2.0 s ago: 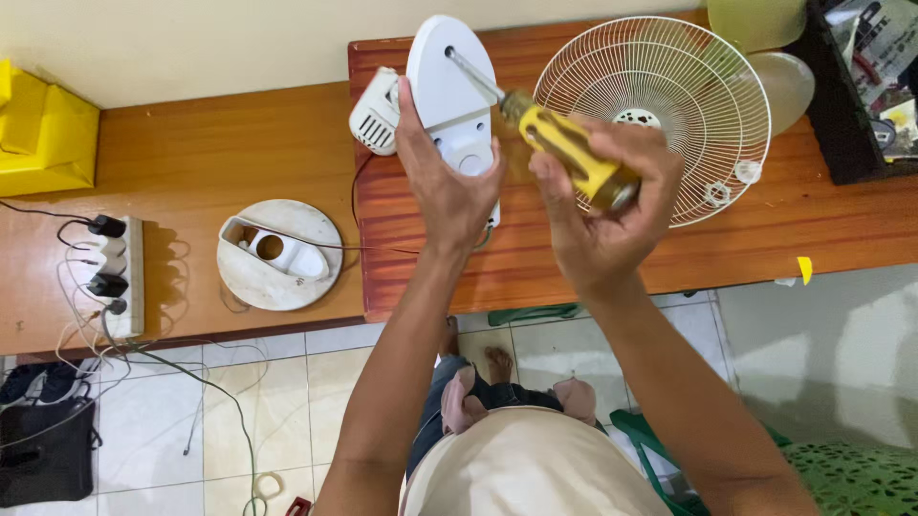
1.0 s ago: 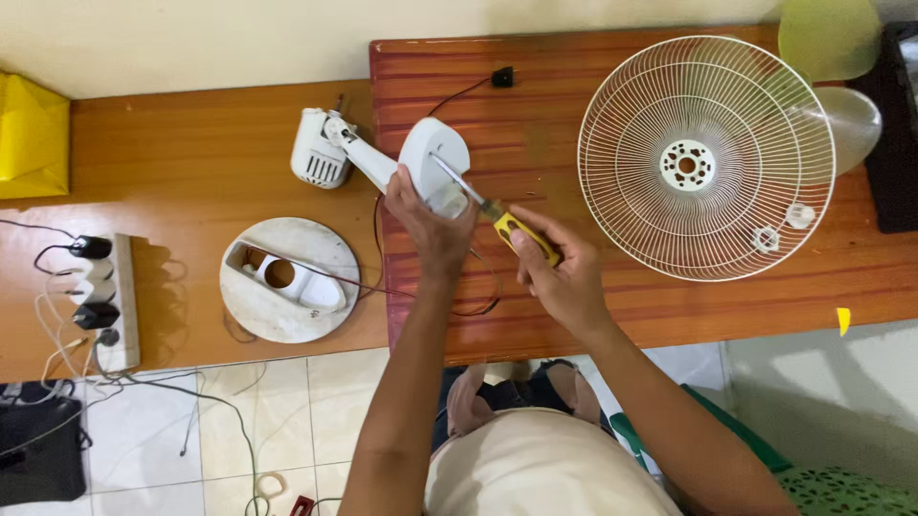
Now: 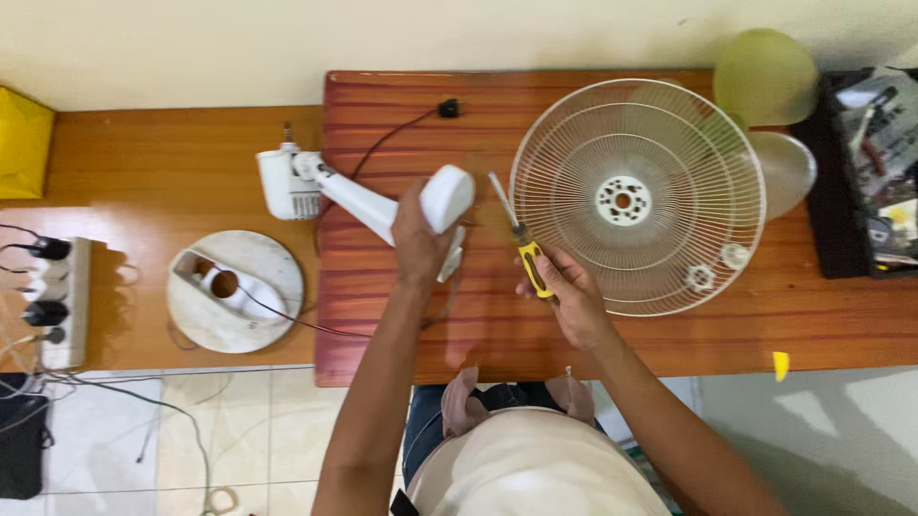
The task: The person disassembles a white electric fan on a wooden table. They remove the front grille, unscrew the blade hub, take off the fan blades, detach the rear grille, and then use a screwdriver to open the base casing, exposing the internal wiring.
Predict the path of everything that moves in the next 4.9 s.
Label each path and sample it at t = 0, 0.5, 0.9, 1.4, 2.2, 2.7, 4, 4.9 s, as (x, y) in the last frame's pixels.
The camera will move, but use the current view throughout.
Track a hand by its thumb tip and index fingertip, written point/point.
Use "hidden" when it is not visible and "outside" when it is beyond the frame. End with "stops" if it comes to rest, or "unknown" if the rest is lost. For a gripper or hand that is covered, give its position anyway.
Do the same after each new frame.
white fan stand with motor housing: (373, 209) (416, 237) (443, 253) (435, 248) (465, 235) (497, 201) (484, 229) (424, 270)
yellow-handled screwdriver: (526, 251) (595, 274) (597, 235) (594, 239) (629, 258) (658, 259) (676, 241) (562, 269)
left hand: (460, 215)/(427, 177) (502, 254)/(485, 221) (546, 280)/(530, 245) (419, 218)/(394, 211) (585, 258)/(595, 213) (618, 216)/(596, 170) (613, 289)/(594, 250) (418, 199)/(404, 186)
right hand: (543, 259)/(527, 244) (595, 280)/(587, 272) (554, 244)/(574, 232) (556, 243)/(577, 238) (614, 274)/(610, 250) (673, 267)/(652, 247) (687, 252)/(660, 245) (558, 283)/(552, 271)

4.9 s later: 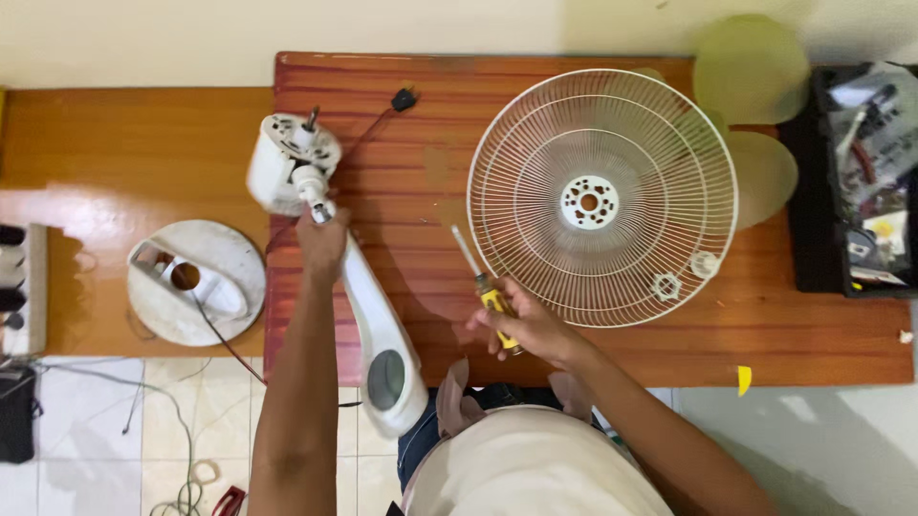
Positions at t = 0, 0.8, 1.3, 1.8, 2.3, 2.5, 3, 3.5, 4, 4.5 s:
white fan stand with motor housing: (356, 287) (317, 337) (315, 331) (281, 328) (287, 333) (288, 335) (289, 335) (295, 340) (293, 338) (309, 346)
yellow-handled screwdriver: (488, 292) (495, 241) (488, 258) (475, 260) (502, 277) (498, 275) (481, 267) (472, 261) (454, 257) (440, 255)
left hand: (346, 213)/(333, 198) (372, 299)/(384, 273) (375, 310)/(399, 287) (404, 303)/(379, 220) (424, 282)/(388, 209) (426, 288)/(391, 212) (428, 292)/(393, 214) (443, 299)/(415, 208) (432, 290)/(396, 202) (433, 290)/(387, 201)
right hand: (480, 309)/(479, 292) (476, 247)/(478, 242) (463, 269)/(474, 256) (448, 271)/(466, 259) (509, 299)/(513, 261) (499, 288)/(505, 262) (482, 278)/(489, 253) (463, 251)/(482, 252) (454, 257)/(456, 213) (442, 271)/(418, 229)

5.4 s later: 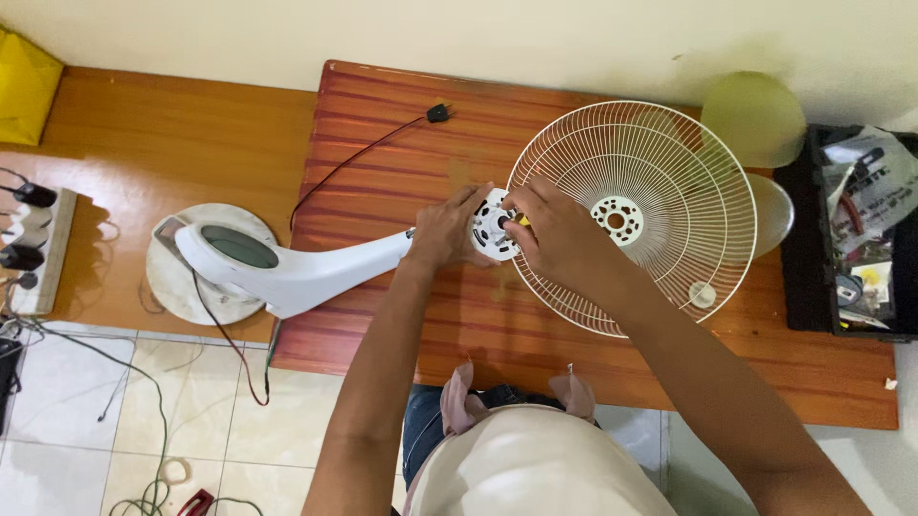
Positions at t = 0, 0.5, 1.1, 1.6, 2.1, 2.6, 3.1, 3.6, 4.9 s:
white fan stand with motor housing: (356, 264) (368, 269) (378, 285) (375, 283) (374, 281) (376, 281) stops
yellow-handled screwdriver: (519, 221) (531, 230) (519, 233) (520, 220) (520, 212) (515, 211) (521, 207) (491, 212) (498, 208)
white wire fan grille: (625, 219) (648, 216) (661, 218) stops
left hand: (491, 271)/(487, 181) (498, 283)/(488, 190) (510, 269)/(483, 188) (513, 274)/(485, 188) (510, 274)/(483, 187) (506, 271)/(484, 194) (500, 240)/(501, 203) (498, 260)/(476, 185) (507, 224)/(495, 182)
right hand: (506, 230)/(508, 207) (528, 241)/(521, 197) (499, 257)/(493, 208) (519, 224)/(509, 179) (506, 215)/(507, 178) (516, 221)/(505, 176) (509, 218)/(510, 162) (485, 230)/(467, 188) (492, 217)/(488, 187)

